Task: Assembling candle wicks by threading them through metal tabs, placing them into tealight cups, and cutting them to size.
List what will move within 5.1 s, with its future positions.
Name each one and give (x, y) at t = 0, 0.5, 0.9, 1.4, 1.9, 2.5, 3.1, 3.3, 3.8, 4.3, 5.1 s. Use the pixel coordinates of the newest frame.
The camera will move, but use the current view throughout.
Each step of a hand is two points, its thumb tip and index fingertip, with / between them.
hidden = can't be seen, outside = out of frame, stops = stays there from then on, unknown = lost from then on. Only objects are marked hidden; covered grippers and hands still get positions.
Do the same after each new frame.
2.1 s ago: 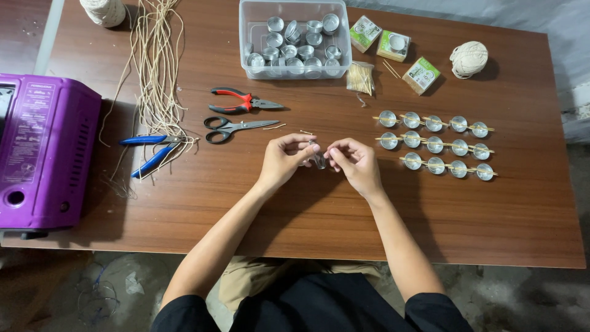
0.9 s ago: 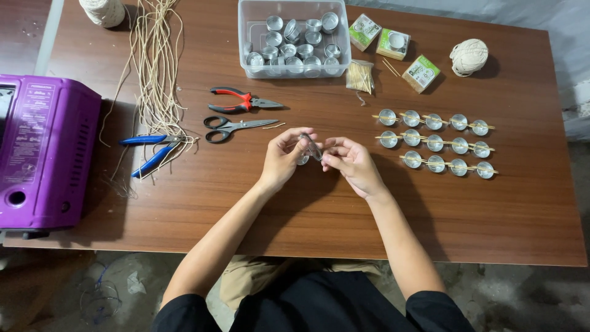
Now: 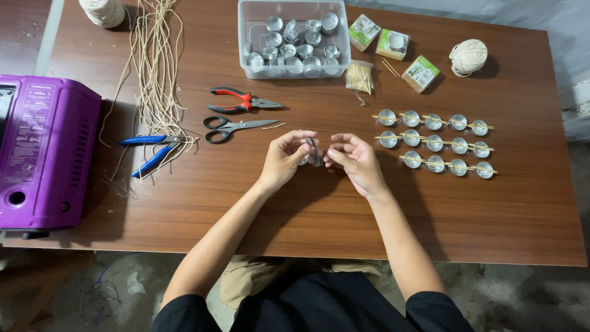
small silvery-grey folded bundle: (313, 152) (316, 154) (312, 148) (314, 145) (317, 148) (320, 152) (314, 151) (315, 152) (317, 151) (319, 157) (297, 138)
left hand: (313, 144)/(315, 131) (316, 145)/(318, 131) (311, 141)/(311, 129) (314, 143)/(310, 131) (314, 142)/(310, 132) (318, 147)/(320, 136) (320, 149)/(316, 141) (320, 153)/(318, 141) (323, 155)/(316, 150) (325, 158)/(319, 154) (295, 131)/(292, 141)
right hand: (328, 152)/(331, 138) (337, 149)/(340, 135) (323, 158)/(327, 143) (314, 157)/(320, 142) (317, 157)/(318, 138) (325, 157)/(317, 153) (320, 158)/(317, 155) (319, 158)/(319, 157) (318, 156)/(318, 142) (324, 147)/(321, 144) (321, 158)/(317, 149)

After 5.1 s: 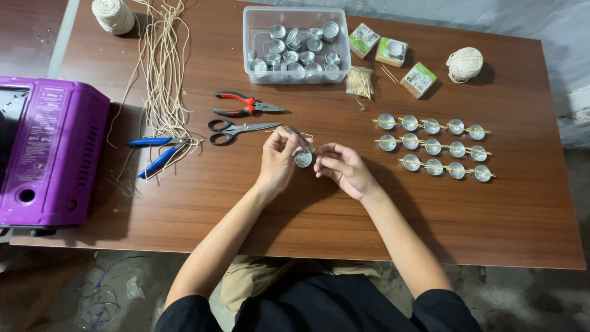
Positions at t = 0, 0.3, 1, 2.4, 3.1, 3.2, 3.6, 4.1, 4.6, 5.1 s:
black-handled scissors: (238, 129) (238, 129) (238, 129) (238, 129) (238, 129) (238, 129) (238, 129) (238, 129) (236, 133) (257, 164)
small silvery-grey folded bundle: (299, 139) (301, 139) (298, 143) (300, 136) (291, 134) (289, 134) (284, 136) (227, 144) (156, 157) (173, 151)
left hand: (297, 133)/(294, 142) (305, 134)/(296, 142) (305, 141)/(293, 142) (298, 139)/(310, 125) (289, 135)/(304, 136) (289, 134)/(301, 140) (279, 131)/(290, 139) (225, 144)/(238, 144) (155, 156)/(169, 155) (169, 150)/(181, 148)
right hand: (323, 160)/(318, 150) (312, 167)/(316, 148) (315, 158)/(314, 152) (331, 146)/(326, 138) (313, 161)/(312, 154) (313, 163)/(311, 157) (307, 166)/(305, 160) (276, 179)/(273, 174) (216, 154)/(210, 143) (262, 187)/(254, 168)

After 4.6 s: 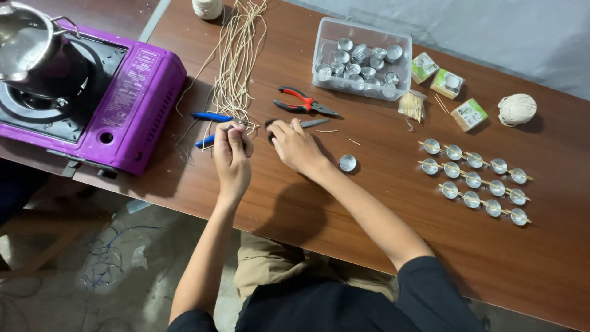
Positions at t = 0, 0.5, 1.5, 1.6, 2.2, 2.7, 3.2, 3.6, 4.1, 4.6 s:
black-handled scissors: (293, 127) (305, 160) (336, 184) (341, 186) (329, 182) (323, 177) (314, 173) (312, 171) (311, 172) (336, 169)
small silvery-grey folded bundle: (232, 130) (249, 128) (296, 148) (283, 142) (303, 157) (299, 153) (292, 152) (289, 152) (289, 151) (271, 132)
left hand: (232, 129)/(243, 130) (247, 125)/(255, 127) (300, 144)/(301, 145) (285, 137)/(288, 139) (307, 152)/(309, 156) (302, 147)/(307, 154) (295, 146)/(300, 150) (293, 146)/(300, 151) (292, 144)/(299, 150) (271, 124)/(279, 127)
right hand: (273, 142)/(270, 130) (306, 182)/(305, 162) (348, 207)/(321, 190) (351, 211)/(326, 191) (325, 201)/(318, 196) (319, 193)/(312, 196) (304, 183)/(307, 199) (309, 182)/(310, 198) (307, 181)/(308, 198) (336, 179)/(322, 171)

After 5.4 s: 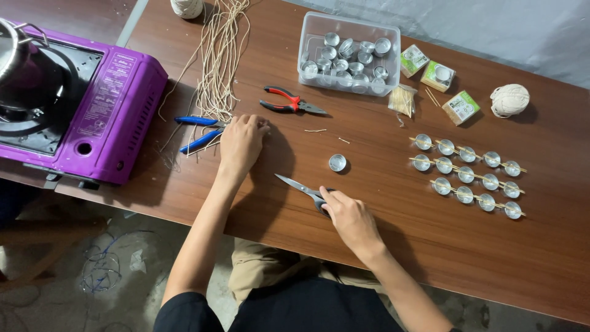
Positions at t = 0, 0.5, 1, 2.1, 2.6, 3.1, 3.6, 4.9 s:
black-handled scissors: (312, 193) (259, 182) (256, 175) stops
pair of wooden toothpicks: hidden hidden hidden hidden hidden (425, 123) (359, 154) (353, 153)
left hand: (266, 130)/(259, 122) (278, 192)/(275, 176) (259, 187)/(262, 176) (323, 136)/(320, 140) (327, 122)/(326, 123) (333, 132)/(332, 129) (360, 156)/(359, 148) (353, 157)/(349, 146)
right hand: (324, 207)/(319, 193) (288, 180)/(290, 176) (298, 162)/(305, 162) (376, 131)/(376, 135) (415, 117)/(413, 120) (432, 140)/(430, 140) (363, 172)/(364, 171) (357, 155)/(352, 151)

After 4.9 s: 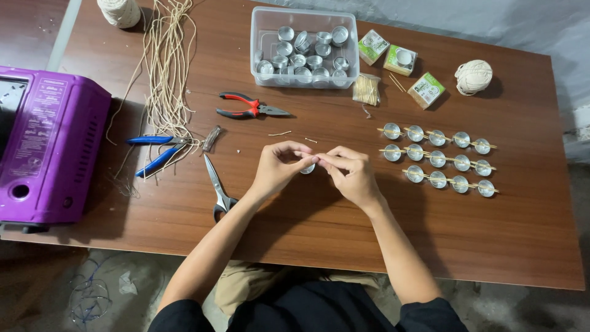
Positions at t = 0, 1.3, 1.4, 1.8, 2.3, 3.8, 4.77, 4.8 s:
left hand: (317, 161)/(312, 150) (315, 163)/(309, 158) (316, 161)/(310, 153) (312, 164)/(312, 162) (309, 165)/(310, 162) (315, 162)/(303, 169) stops

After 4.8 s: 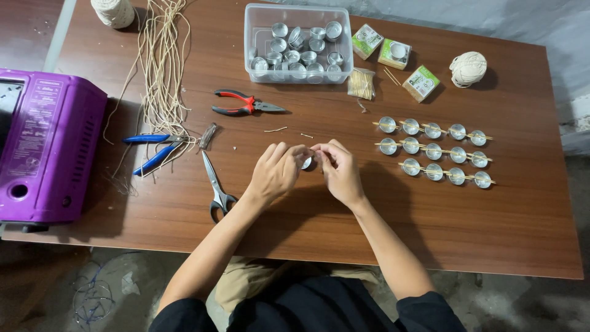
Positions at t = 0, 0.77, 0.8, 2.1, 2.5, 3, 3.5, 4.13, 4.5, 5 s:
pair of wooden toothpicks: (311, 151) (300, 183) (300, 183) (307, 176) (297, 143) (302, 143) (310, 147) (315, 152) (313, 152) (311, 149)
left hand: (301, 155)/(297, 164) (309, 174)/(288, 166) (307, 175)/(287, 167) (298, 161)/(299, 165) (284, 136)/(282, 134) (288, 135)/(289, 136) (297, 140)/(299, 142) (303, 145)/(303, 144) (303, 144)/(303, 143) (307, 149)/(307, 147)
right hand: (319, 152)/(311, 151) (303, 181)/(302, 183) (303, 183)/(302, 185) (304, 169)/(300, 171) (308, 139)/(309, 138) (316, 146)/(313, 146) (315, 147)/(314, 144) (309, 152)/(308, 148) (308, 155)/(306, 148) (314, 153)/(311, 150)

